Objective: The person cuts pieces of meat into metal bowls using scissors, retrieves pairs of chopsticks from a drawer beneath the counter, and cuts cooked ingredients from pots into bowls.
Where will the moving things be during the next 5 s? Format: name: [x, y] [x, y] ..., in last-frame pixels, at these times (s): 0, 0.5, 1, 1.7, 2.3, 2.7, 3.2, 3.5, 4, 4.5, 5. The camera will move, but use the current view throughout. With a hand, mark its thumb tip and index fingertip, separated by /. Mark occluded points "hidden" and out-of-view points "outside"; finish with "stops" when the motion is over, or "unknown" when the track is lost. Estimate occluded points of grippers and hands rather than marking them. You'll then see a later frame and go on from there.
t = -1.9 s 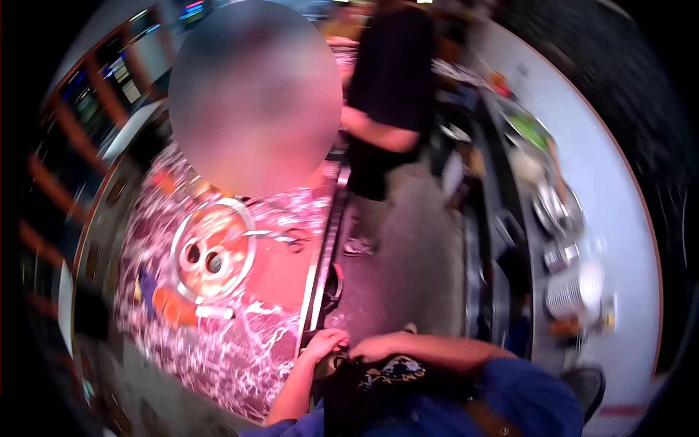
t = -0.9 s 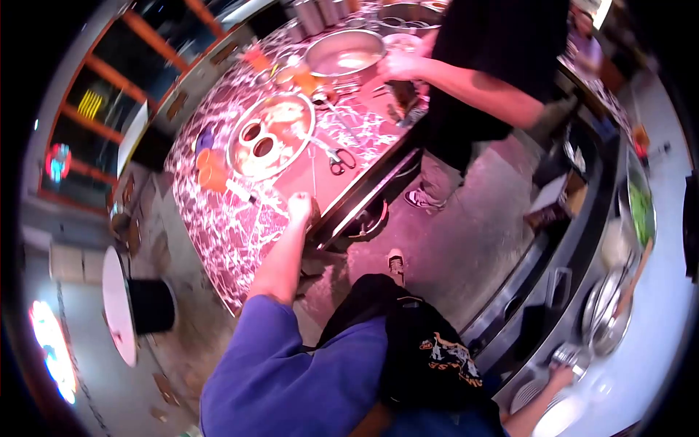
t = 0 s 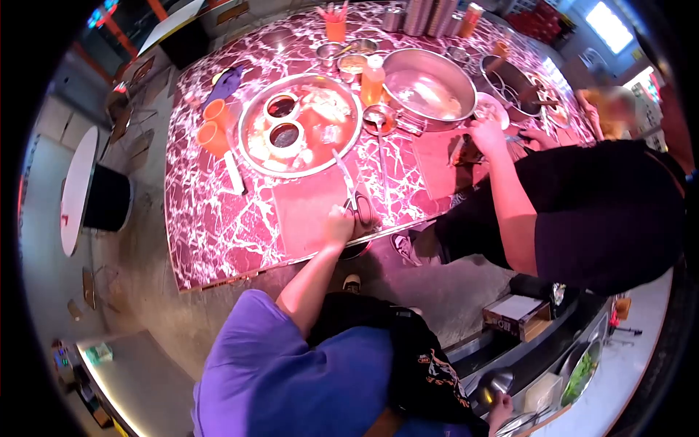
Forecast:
black-handled kitchen scissors: [352, 190] [347, 220] [417, 331] [522, 240] [582, 160] [584, 119] [571, 101] [567, 97] [566, 99] [567, 103] [576, 108]
wide steel bowl: [495, 387] [541, 313] [586, 288] [598, 172] [569, 138] stops
thin metal fork: [346, 203] [383, 270] [412, 321] hidden hidden hidden hidden [559, 97] [553, 95] [555, 96] [562, 102]
left hand: [349, 210]/[342, 212] [348, 232]/[342, 235] [410, 340]/[401, 344] [495, 283]/[490, 287] [589, 175]/[585, 180] [587, 127]/[586, 129] [575, 112]/[571, 112] [560, 100]/[557, 100] [553, 97]/[552, 98] [556, 98]/[554, 100] [562, 105]/[561, 105]
right hand: [500, 393]/[498, 397] [526, 315]/[525, 319] [562, 295]/[563, 297] [595, 182]/[597, 181] [595, 156]/[590, 151] [592, 133]/[589, 123] [580, 111]/[579, 104] [577, 101]/[574, 99] [576, 105]/[572, 102] [575, 110]/[572, 105] [586, 116]/[581, 107]

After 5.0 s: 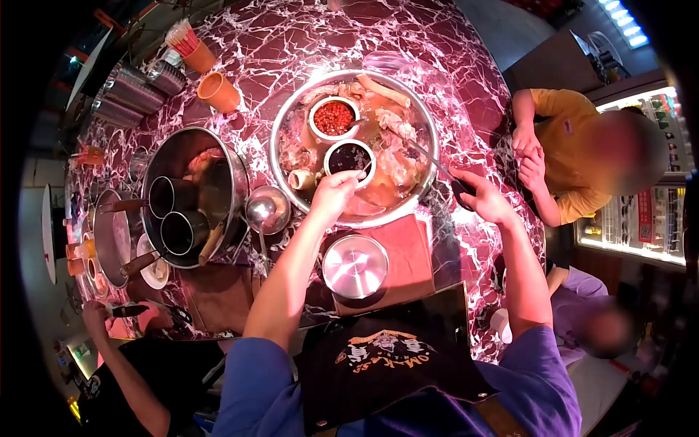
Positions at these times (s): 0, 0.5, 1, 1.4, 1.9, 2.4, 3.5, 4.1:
black-handled kitchen scissors: [441, 167] [435, 162] [423, 149] [425, 147] [420, 156] [421, 149] [412, 152] [431, 174]
thin metal fork: [366, 168] [376, 140] [368, 132] [365, 133] [373, 139] [368, 135] [377, 134] [362, 157]
piece of cooked meat: [396, 126] [400, 124] [397, 119] [395, 122] [394, 122] [393, 120] [394, 119] [338, 313]
left hand: [357, 181]/[364, 177] [365, 153]/[373, 153] [351, 143]/[354, 143] [347, 143]/[351, 138] [361, 152]/[364, 149] [356, 146]/[363, 146] [373, 147]/[379, 145] [350, 177]/[357, 167]
right hand: [462, 198]/[451, 171] [447, 196]/[455, 165] [435, 180]/[437, 149] [445, 178]/[438, 145] [430, 189]/[436, 156] [444, 180]/[436, 151] [429, 184]/[427, 157] [446, 213]/[450, 180]

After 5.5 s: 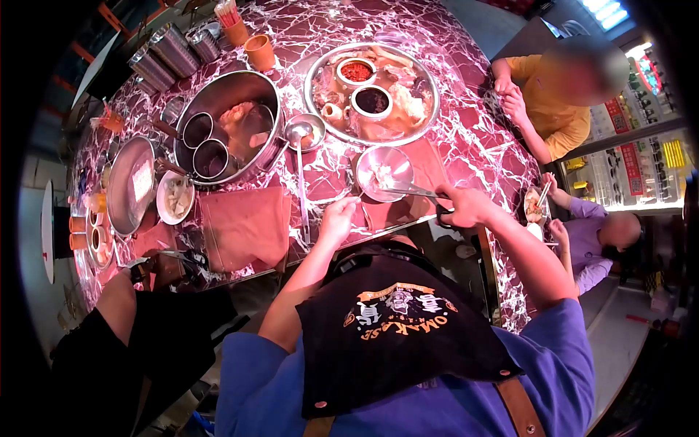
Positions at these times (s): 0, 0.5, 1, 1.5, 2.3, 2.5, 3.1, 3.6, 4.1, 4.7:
black-handled kitchen scissors: [423, 193] [416, 190] [426, 193] [408, 204] [408, 195] [404, 197] [415, 197] [411, 200] [414, 186] [416, 185]
thin metal fork: [364, 188] [368, 189] [368, 188] [370, 195] [367, 194] [368, 199] [367, 194] [371, 193] [368, 188] [324, 100]
left hand: [354, 203]/[358, 199] [356, 202]/[357, 196] [357, 201]/[360, 198] [359, 211]/[361, 202] [354, 207]/[355, 202] [358, 210]/[359, 207] [355, 209]/[356, 206] [359, 206]/[359, 204] [353, 201]/[351, 202] [312, 107]/[312, 105]
right hand: [443, 219]/[439, 190] [435, 215]/[436, 187] [447, 212]/[443, 200] [414, 212]/[410, 210] [423, 228]/[425, 200] [417, 230]/[422, 207] [431, 233]/[435, 205] [432, 230]/[428, 208] [443, 210]/[432, 186] [447, 210]/[434, 186]

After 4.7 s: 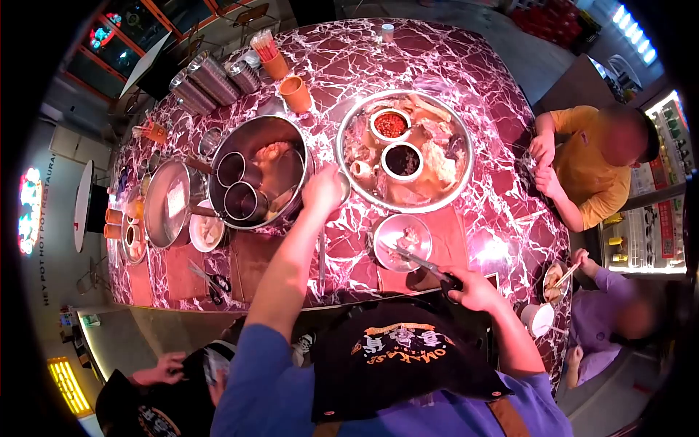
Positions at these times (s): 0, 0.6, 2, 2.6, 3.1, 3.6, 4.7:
black-handled kitchen scissors: [426, 265] [433, 252] [405, 206] [421, 216] [442, 218] [439, 214] [429, 195]
left hand: [334, 174]/[336, 169] [339, 151]/[337, 149] [342, 221]/[344, 214] [350, 241]/[349, 234] [344, 242]/[344, 236] [338, 224]/[340, 220] [352, 214]/[352, 214]
right hand: [451, 295]/[444, 269] [456, 282]/[451, 257] [417, 223]/[418, 206] [428, 237]/[432, 216] [459, 248]/[460, 227] [456, 241]/[454, 221] [432, 212]/[420, 189]

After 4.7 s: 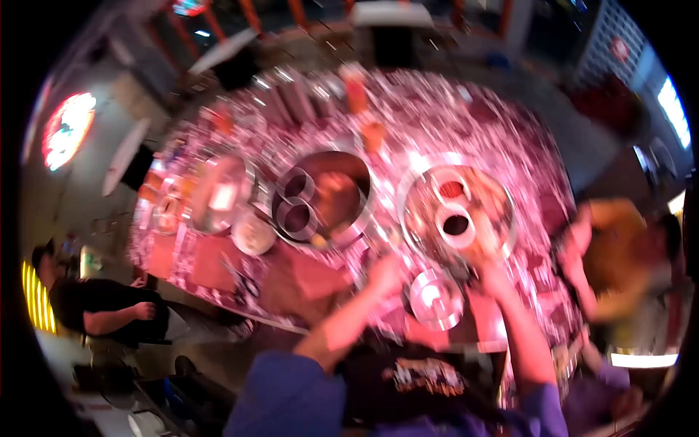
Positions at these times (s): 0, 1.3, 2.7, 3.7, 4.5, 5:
black-handled kitchen scissors: [472, 262] [473, 279] [473, 279] [473, 279] [476, 246] [452, 214]
small steel bowl: hidden [303, 91] [534, 255] [544, 336] hidden hidden
left hand: [400, 263]/[399, 262] [314, 288]/[313, 287] [314, 286]/[314, 285] [368, 283]/[368, 281] [396, 215]/[395, 217] [394, 215]/[392, 217]
right hand: [472, 278]/[467, 255] [320, 96]/[325, 88] [517, 264]/[553, 253] [486, 318]/[501, 305] [489, 264]/[491, 247] [472, 224]/[471, 213]

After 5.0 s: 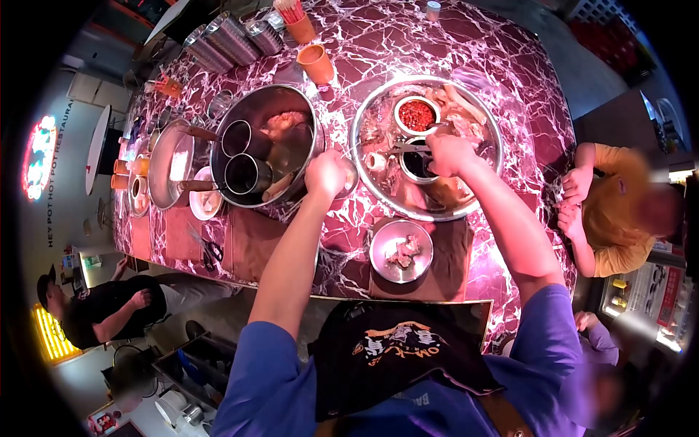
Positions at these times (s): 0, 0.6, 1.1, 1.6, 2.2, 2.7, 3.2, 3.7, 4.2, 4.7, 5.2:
black-handled kitchen scissors: [415, 149] [426, 138] [438, 173] [401, 179] [415, 162] [411, 152] [408, 159] [406, 156] [430, 157] [408, 150] [408, 154]
thin metal fork: hidden hidden [371, 159] [370, 152] [368, 168] [357, 174] [355, 186] [346, 168] [360, 162] [358, 160] [356, 157]
left hand: [337, 158]/[337, 159] [360, 165]/[360, 169] [365, 166]/[371, 166] [362, 162]/[367, 163] [363, 178]/[365, 175] [343, 190]/[345, 187] [344, 200]/[346, 200] [333, 183]/[334, 179] [350, 176]/[351, 171] stops
right hand: [438, 164]/[438, 148] [443, 158]/[442, 141] [451, 193]/[453, 180] [415, 170]/[408, 182] [416, 188]/[431, 169] [418, 180]/[428, 157] [424, 192]/[426, 165] [426, 188]/[425, 161] [443, 185]/[445, 154] [424, 177]/[422, 149] [427, 184]/[430, 153]

